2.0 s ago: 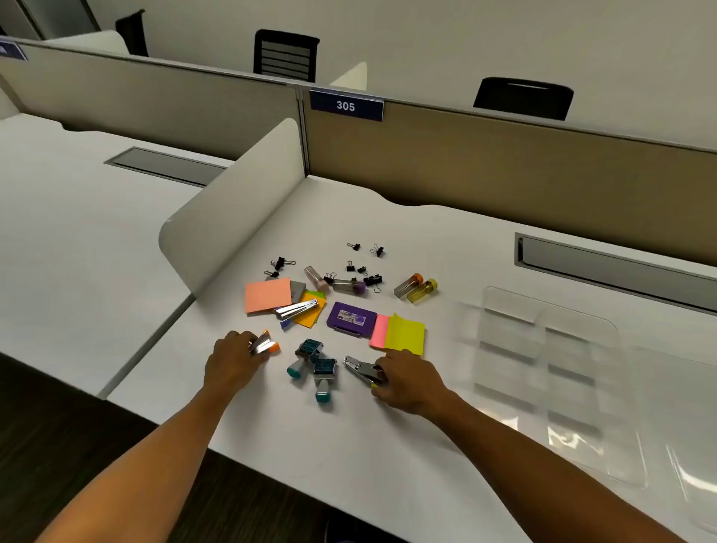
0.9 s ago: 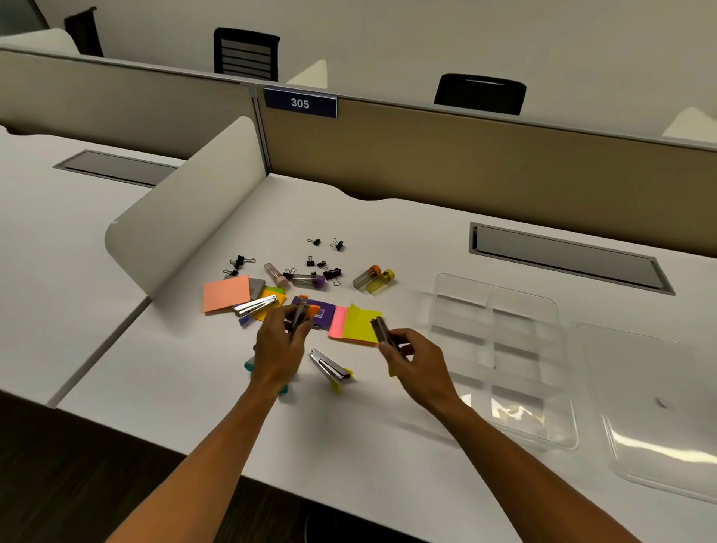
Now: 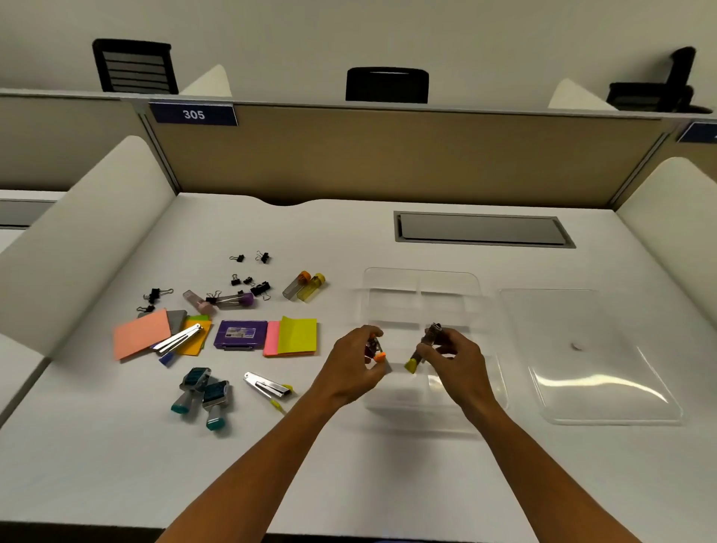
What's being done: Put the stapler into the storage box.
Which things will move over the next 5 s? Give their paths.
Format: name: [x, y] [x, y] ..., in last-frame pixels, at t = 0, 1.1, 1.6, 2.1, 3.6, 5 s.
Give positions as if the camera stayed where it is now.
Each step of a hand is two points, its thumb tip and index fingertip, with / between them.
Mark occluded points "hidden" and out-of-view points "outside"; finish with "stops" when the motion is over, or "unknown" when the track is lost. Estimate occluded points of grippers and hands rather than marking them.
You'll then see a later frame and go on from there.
orange-tipped metal stapler: [374, 350] [397, 391] [382, 396] stops
yellow-tipped metal stapler: [423, 348] [417, 357] [387, 366] [379, 378] [394, 375] [394, 375]
yellow-tipped metal stapler: [268, 389] [268, 389] [268, 389] [268, 389] [270, 384] [382, 380]
blue-tipped metal stapler: [177, 341] [177, 341] [177, 341] [177, 341] [177, 340] [351, 339]
left hand: [388, 361]/[382, 334] [394, 388]/[393, 378] [352, 366]/[359, 361] [305, 380]/[312, 372] [178, 356]/[161, 335] [352, 350]/[344, 324]
right hand: [420, 346]/[426, 332] [418, 361]/[418, 345] [392, 369]/[388, 359] [379, 362]/[369, 357] [271, 392]/[281, 379] [375, 385]/[370, 361]

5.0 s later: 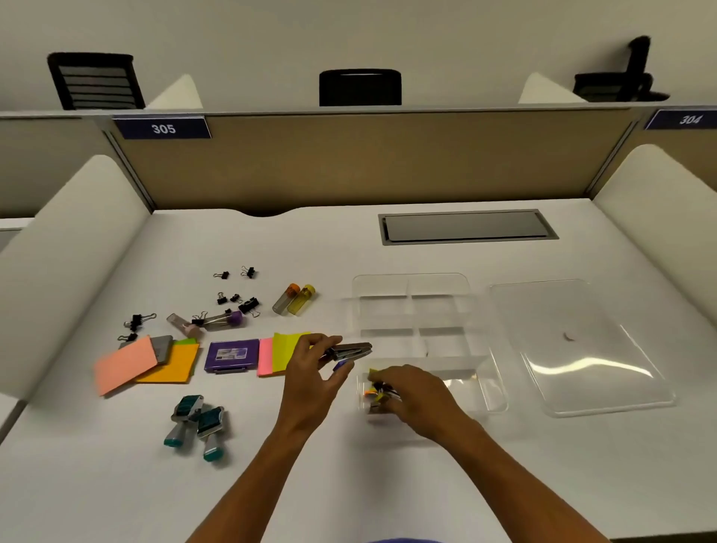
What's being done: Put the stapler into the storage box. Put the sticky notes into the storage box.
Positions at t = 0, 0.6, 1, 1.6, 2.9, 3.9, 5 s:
blue-tipped metal stapler: [348, 353] [366, 348] [370, 344] [388, 364] [391, 377] hidden hidden
left hand: [350, 364]/[340, 338] [367, 359]/[360, 331] [371, 356]/[365, 328] [391, 374]/[389, 347] [387, 384]/[387, 369] [197, 360]/[185, 344] [139, 367]/[110, 353]
right hand: [376, 397]/[369, 373] [384, 404]/[374, 384] [380, 407]/[373, 396] [421, 369]/[417, 371] [404, 372]/[402, 371] [294, 357]/[290, 333] [287, 366]/[290, 328]

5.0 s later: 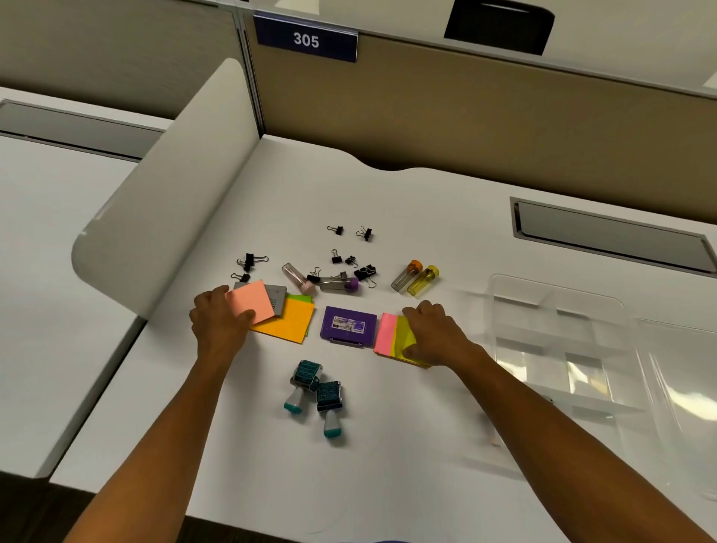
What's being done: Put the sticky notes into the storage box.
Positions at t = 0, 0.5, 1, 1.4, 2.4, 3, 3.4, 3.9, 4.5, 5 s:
salmon sticky note pad: [249, 303] [256, 311] [289, 311] [377, 322] [551, 376] [551, 376] hidden hidden hidden hidden
yellow and pink sticky notes: [408, 338] [406, 339] [414, 340] [496, 317] [594, 340] [530, 343] [515, 361] [525, 367] stops
bright pink sticky note pad: [385, 334] [385, 334] [385, 334] [385, 334] [385, 334] [385, 334] [385, 334] [385, 334] [385, 334] [399, 341]
left hand: [252, 314]/[224, 292] [240, 311]/[233, 303] [277, 310]/[272, 297] [353, 310]/[355, 300] [521, 343]/[521, 334] [464, 322]/[476, 309] [396, 325]/[402, 308] [315, 337]/[304, 303] [286, 340]/[305, 296] [289, 341]/[292, 298]
right hand: [401, 353]/[406, 310] [400, 353]/[408, 318] [420, 349]/[418, 324] [511, 322]/[502, 308] [609, 349]/[609, 328] [554, 349]/[537, 326] [538, 362]/[512, 339] [518, 337]/[500, 316] [412, 353]/[417, 310] [396, 360]/[412, 316]

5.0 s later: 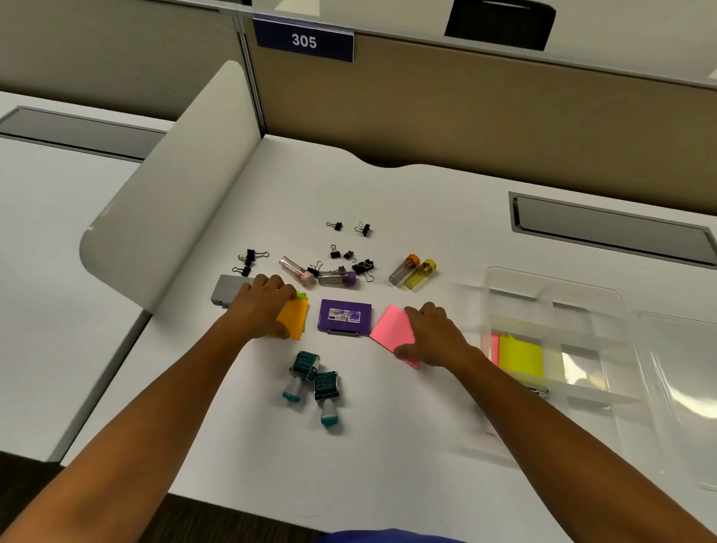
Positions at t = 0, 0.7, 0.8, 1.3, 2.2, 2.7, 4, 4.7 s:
bright pink sticky note pad: [395, 333] [405, 338] [409, 339] [451, 336] [530, 342] [513, 358] hidden hidden
orange sticky note pad: [290, 317] [286, 307] [289, 303] [346, 301] [481, 318] [500, 321] [516, 354] [516, 354]
left hand: [289, 333]/[292, 292] [286, 309]/[280, 306] [282, 302]/[281, 304] [352, 290]/[345, 271] [480, 300]/[487, 287] [504, 299]/[504, 285] [506, 340]/[501, 332] [399, 329]/[389, 324]
right hand: [393, 352]/[409, 309] [405, 350]/[420, 324] [411, 348]/[422, 324] [467, 341]/[460, 316] [551, 336]/[527, 322] [542, 350]/[514, 332] [565, 325]/[548, 305] [485, 312]/[470, 301]

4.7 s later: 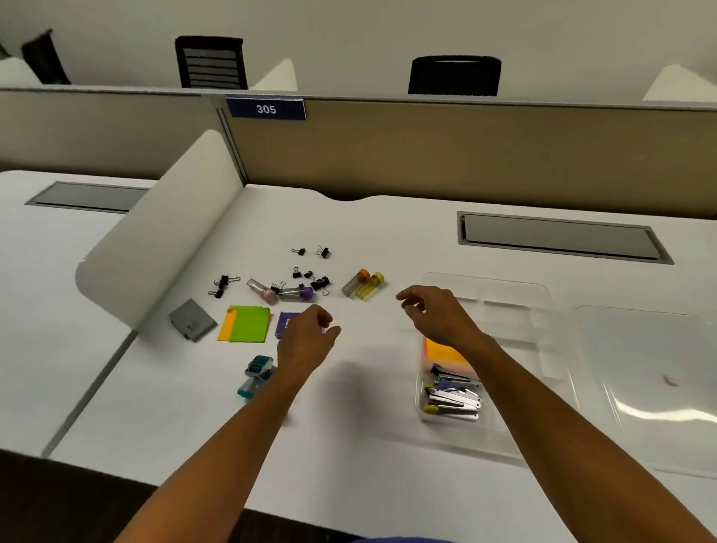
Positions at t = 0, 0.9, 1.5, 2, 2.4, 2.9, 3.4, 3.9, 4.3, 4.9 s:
green and orange sticky notes: [247, 324] [247, 324] [238, 321] [239, 325] [238, 319] [286, 282] [386, 283] [452, 312] [452, 338] [445, 345]
lime green sticky note pad: hidden hidden hidden [219, 301] [219, 301] [219, 301] [253, 309] [262, 288] [323, 301] [441, 316]
left hand: [334, 326]/[326, 322] [236, 334]/[217, 324] [237, 328]/[222, 325] [232, 334]/[229, 325] [237, 324]/[234, 328] [263, 320]/[238, 315] [273, 324]/[257, 308] [266, 292]/[255, 276] [320, 302]/[317, 283] [421, 308]/[426, 301]
right hand: [405, 306]/[394, 298] [270, 328]/[268, 297] [246, 339]/[246, 299] [255, 329]/[248, 313] [251, 312]/[245, 305] [303, 278]/[310, 276] [412, 287]/[417, 282] [483, 309]/[475, 297] [473, 330]/[461, 318] [496, 320]/[495, 308]

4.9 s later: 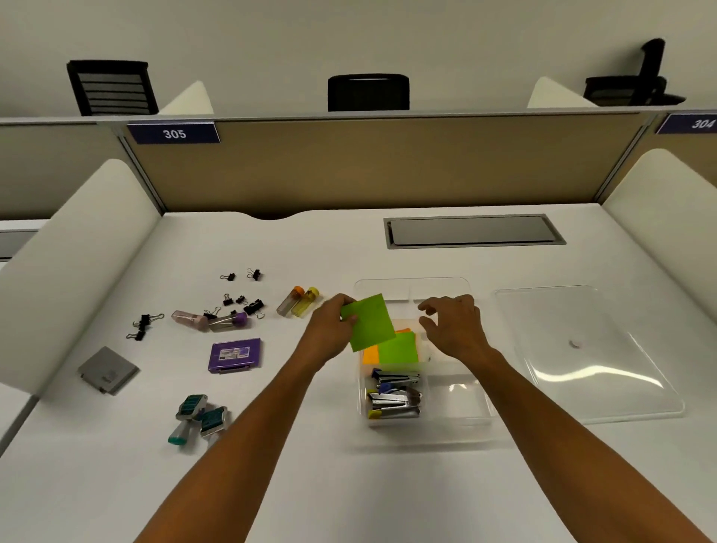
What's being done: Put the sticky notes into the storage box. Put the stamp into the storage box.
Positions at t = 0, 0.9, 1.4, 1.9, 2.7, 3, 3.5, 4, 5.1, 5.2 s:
lime green sticky note pad: [369, 321] [386, 346] stops
teal and grey stamp: [187, 418] [187, 418] [187, 418] [187, 418] [184, 414] [204, 393] [299, 373] [390, 361] [449, 362] [453, 365]
teal and grey stamp: [214, 425] [214, 425] [214, 425] [214, 425] [222, 426] [248, 399] [372, 366] [484, 385] [464, 398] [463, 398]
left hand: [351, 316]/[355, 309] [344, 337]/[339, 318] [233, 380]/[215, 361] [195, 428]/[160, 408] [189, 426]/[159, 404] [208, 409]/[193, 388] [299, 391]/[292, 367] [378, 369]/[384, 362] [446, 359]/[441, 342] [452, 354]/[451, 341]
right hand: [422, 316]/[421, 305] [400, 337]/[395, 324] [293, 395]/[285, 371] [210, 457]/[224, 400] [214, 441]/[236, 400] [245, 414]/[256, 384] [388, 376]/[384, 354] [489, 386]/[484, 368] [480, 387]/[470, 367] [483, 385]/[471, 368]

